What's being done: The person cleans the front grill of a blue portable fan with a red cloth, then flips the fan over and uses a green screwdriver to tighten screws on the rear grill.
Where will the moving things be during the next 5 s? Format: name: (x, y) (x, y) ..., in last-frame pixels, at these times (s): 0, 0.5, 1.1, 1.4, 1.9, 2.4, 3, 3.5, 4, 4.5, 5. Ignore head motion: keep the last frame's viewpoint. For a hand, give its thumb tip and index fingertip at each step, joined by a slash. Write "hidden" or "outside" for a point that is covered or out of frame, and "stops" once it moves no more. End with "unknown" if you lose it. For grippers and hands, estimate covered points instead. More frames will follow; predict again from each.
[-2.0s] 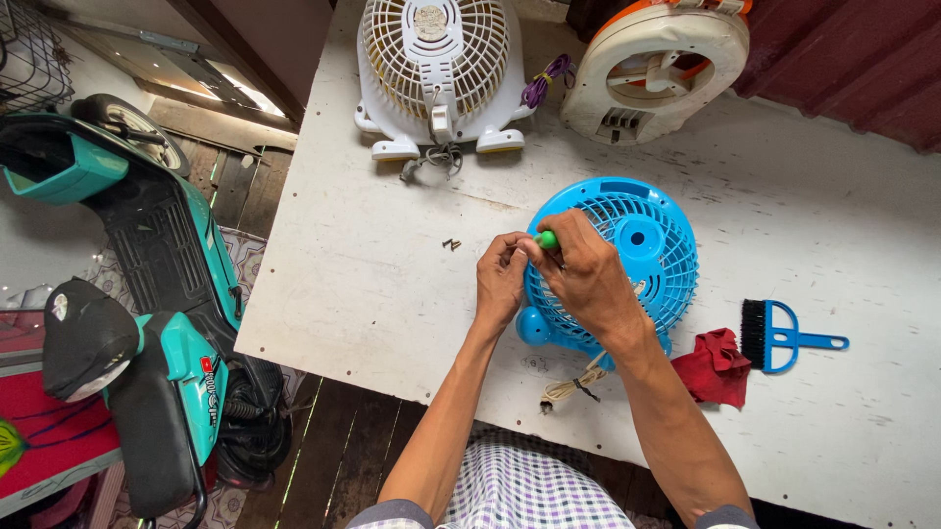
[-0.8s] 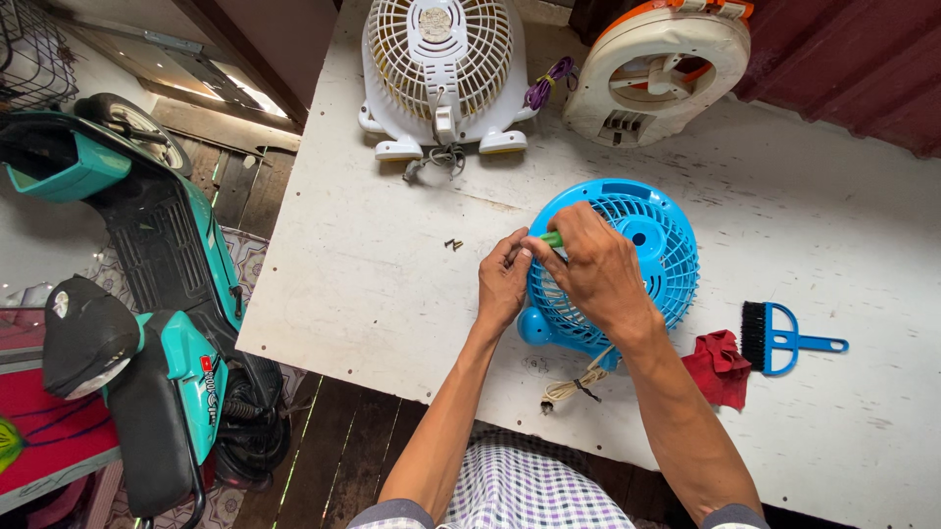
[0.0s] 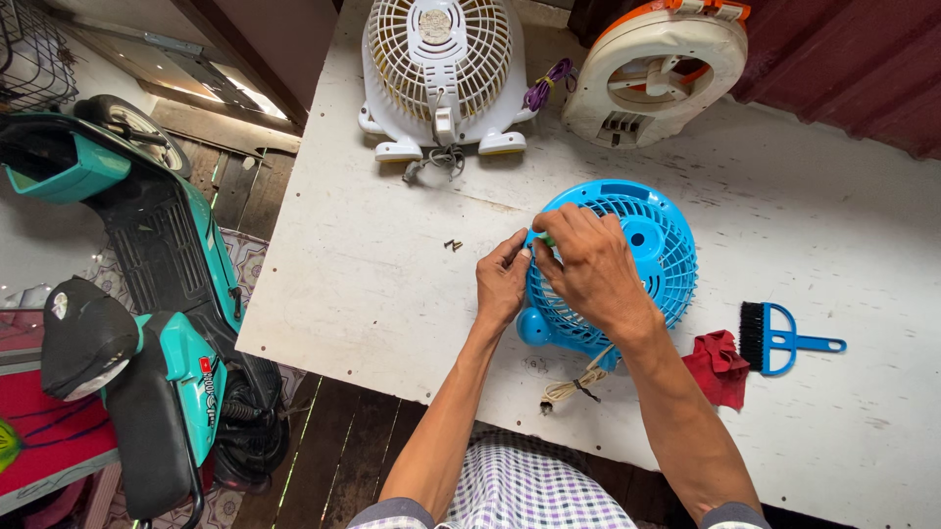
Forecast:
green-handled screwdriver: (544, 238) (547, 239) (552, 234) (553, 235) (552, 235) (547, 237) hidden hidden (545, 239) (547, 241) (504, 247)
left hand: (528, 250)/(526, 229) (528, 250)/(527, 230) (529, 250)/(528, 230) (530, 250)/(528, 230) (530, 251)/(529, 231) (530, 251)/(528, 231) (529, 253)/(528, 231) (529, 253)/(529, 231) (529, 252)/(527, 232) (529, 253)/(527, 231) (478, 256)/(476, 237)
right hand: (534, 245)/(539, 230) (536, 240)/(554, 239) (542, 244)/(546, 225) (545, 248)/(551, 219) (543, 244)/(544, 218) (545, 245)/(537, 218) (530, 240)/(540, 226) (532, 242)/(542, 225) (542, 247)/(543, 208) (541, 247)/(543, 204) (498, 253)/(504, 232)

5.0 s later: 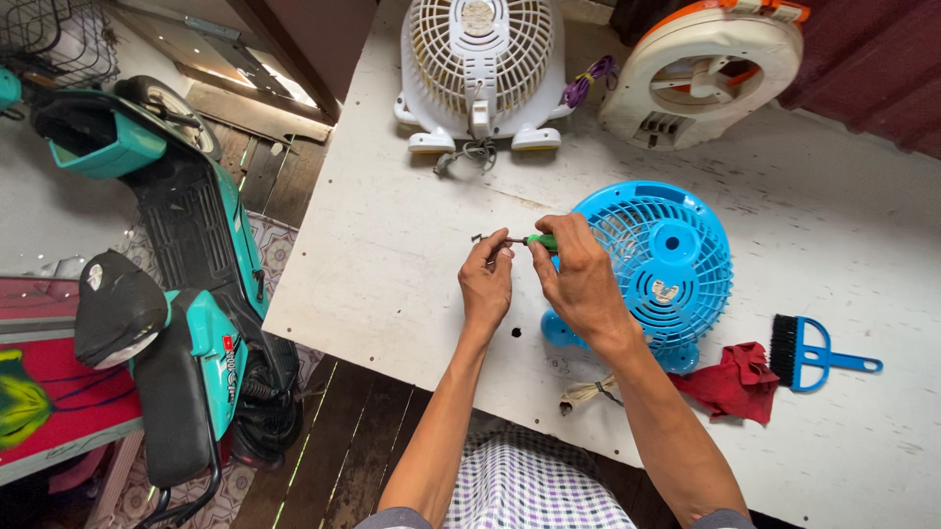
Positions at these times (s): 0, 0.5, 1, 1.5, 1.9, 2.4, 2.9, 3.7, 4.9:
green-handled screwdriver: (538, 241) (493, 240) (500, 235) (544, 225) (634, 209) (700, 192) (703, 182) (719, 174) (679, 175)
small dark screw: (485, 238) (485, 238) (483, 242) (512, 221) (588, 198) (636, 184) (638, 181) hidden hidden
left hand: (506, 250)/(505, 231) (468, 249)/(466, 231) (475, 244)/(475, 236) (514, 227)/(508, 223) (583, 205)/(585, 189) (623, 192)/(630, 180) (623, 194)/(629, 182) (614, 193)/(617, 177) (617, 193)/(618, 182)
right hand: (531, 247)/(539, 226) (489, 246)/(493, 230) (494, 243)/(500, 228) (540, 235)/(550, 216) (625, 220)/(640, 198) (690, 197)/(706, 177) (695, 184)/(707, 169) (712, 177)/(727, 157) (670, 186)/(680, 153)

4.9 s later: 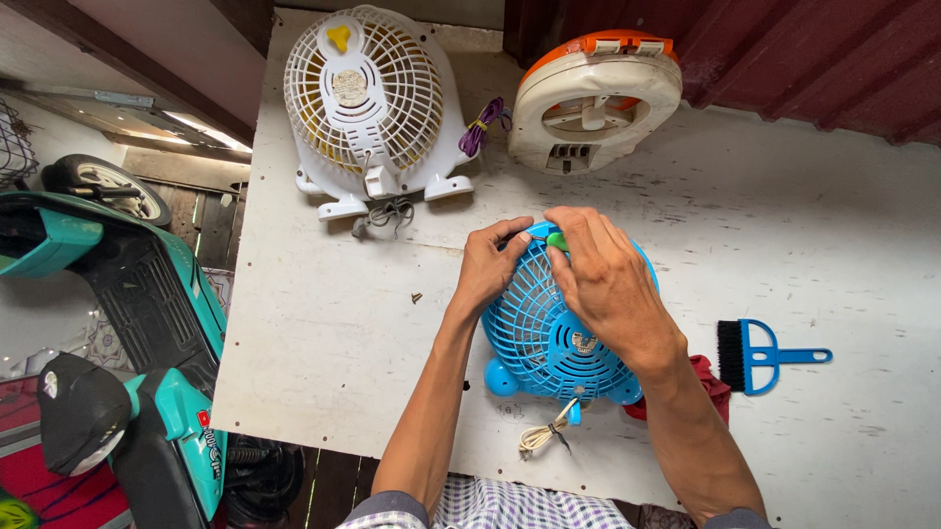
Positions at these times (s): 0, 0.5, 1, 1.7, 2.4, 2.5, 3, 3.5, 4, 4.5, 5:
green-handled screwdriver: (556, 241) (550, 236) (550, 235) (551, 233) (544, 233) (543, 233) (538, 233) (544, 230) stops
right hand: (551, 252)/(552, 219) (543, 247)/(547, 223) (545, 245)/(544, 216) (547, 246)/(541, 209) (536, 244)/(539, 222) (534, 243)/(539, 226) (532, 244)/(535, 215) (540, 244)/(537, 213) (544, 241)/(546, 207) stops

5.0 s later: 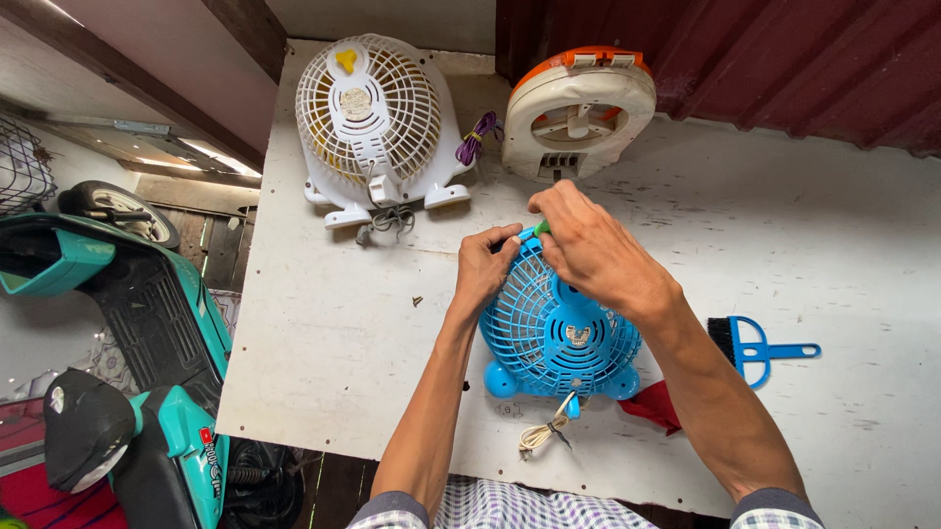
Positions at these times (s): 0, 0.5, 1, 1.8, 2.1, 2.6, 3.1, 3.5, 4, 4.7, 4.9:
green-handled screwdriver: (541, 228) (534, 229) (536, 226) (542, 221) (538, 223) (530, 226) (536, 227) (531, 227) (531, 231) (530, 237) (521, 243)
right hand: (539, 236)/(537, 208) (528, 240)/(534, 212) (532, 237)/(543, 221) (534, 229)/(533, 201) (527, 229)/(543, 220) (529, 237)/(531, 213) (533, 237)/(535, 217) (524, 238)/(538, 226) (524, 240)/(537, 230) (527, 250)/(519, 214) (528, 249)/(519, 215)

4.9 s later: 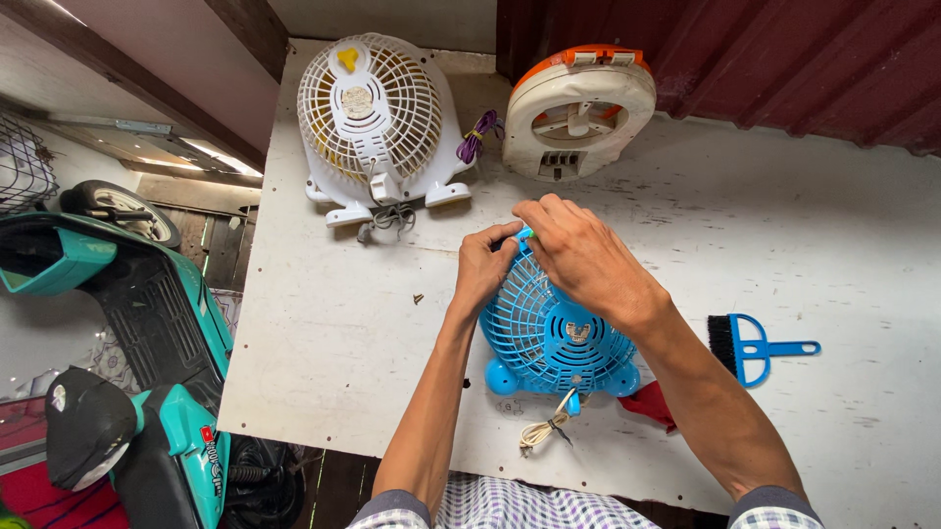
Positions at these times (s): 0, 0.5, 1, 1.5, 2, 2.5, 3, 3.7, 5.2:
green-handled screwdriver: (523, 240) (500, 257) (428, 309) (412, 316) (415, 310) (439, 301) (555, 272) (672, 244) (661, 231)
small dark screw: (419, 297) (419, 297) (419, 297) (419, 297) (418, 299) (434, 282) (519, 248) (612, 229) hidden
left hand: (514, 241)/(519, 225) (481, 250)/(487, 234) (425, 296)/(429, 283) (411, 309)/(405, 294) (413, 306)/(411, 298) (435, 289)/(428, 286) (514, 253)/(517, 237) (599, 229)/(601, 220) (587, 234)/(590, 218)
right hand: (529, 246)/(520, 212) (500, 269)/(493, 237) (432, 320)/(420, 296) (415, 326)/(406, 306) (417, 320)/(410, 302) (440, 313)/(436, 292) (551, 282)/(557, 257) (666, 246)/(674, 220) (654, 233)/(657, 210)

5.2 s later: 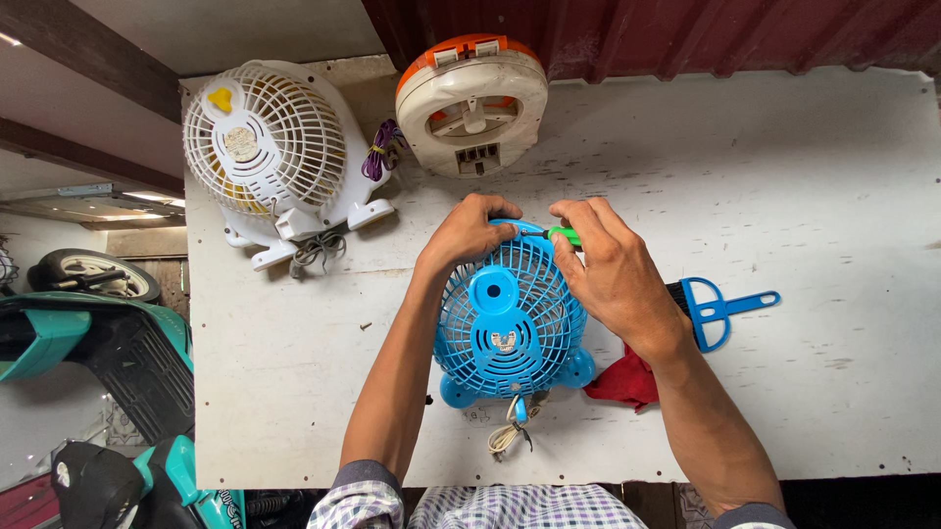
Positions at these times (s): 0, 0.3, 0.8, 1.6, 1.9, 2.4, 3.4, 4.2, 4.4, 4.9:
green-handled screwdriver: (559, 234) (555, 233) (536, 227) (539, 217) (542, 220) (545, 221) (543, 224) (510, 248) (458, 272) (354, 348)
left hand: (513, 234)/(516, 215) (518, 232)/(515, 216) (517, 230)/(516, 214) (513, 229)/(514, 213) (515, 230)/(514, 213) (514, 231)/(512, 213) (515, 232)/(514, 215) (468, 226)/(474, 212) (429, 252)/(437, 239) (365, 319)/(370, 307)
right hand: (551, 237)/(552, 211) (546, 238)/(548, 213) (529, 239)/(531, 206) (532, 226)/(538, 195) (529, 225)/(535, 198) (531, 227)/(539, 198) (531, 230)/(532, 190) (502, 249)/(505, 212) (452, 278)/(450, 242) (354, 355)/(340, 328)

